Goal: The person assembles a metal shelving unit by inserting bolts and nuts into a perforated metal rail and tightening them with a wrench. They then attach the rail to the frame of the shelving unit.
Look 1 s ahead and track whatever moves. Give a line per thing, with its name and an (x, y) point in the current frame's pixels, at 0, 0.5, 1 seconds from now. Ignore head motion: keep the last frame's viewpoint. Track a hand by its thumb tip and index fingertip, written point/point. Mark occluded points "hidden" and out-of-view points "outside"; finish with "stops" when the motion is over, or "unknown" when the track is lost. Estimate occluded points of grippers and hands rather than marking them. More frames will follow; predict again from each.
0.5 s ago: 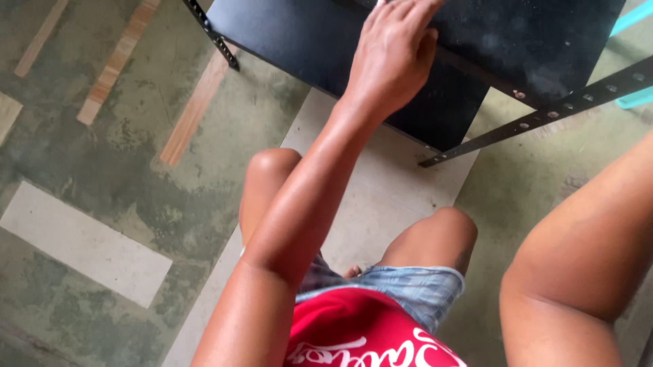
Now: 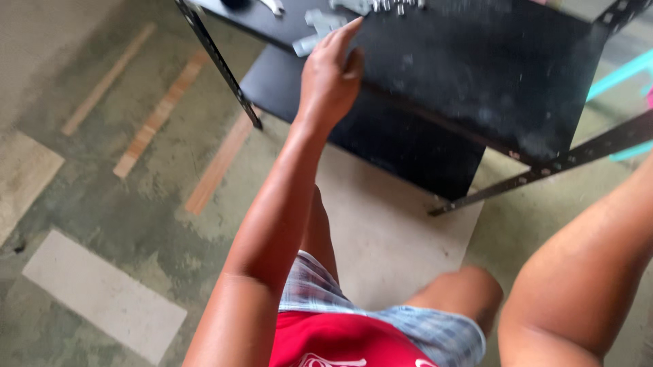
left hand: (357, 52)/(355, 20) (240, 23)/(233, 4) (220, 28)/(210, 7)
right hand: (638, 88)/(642, 80) (647, 59)/outside unknown

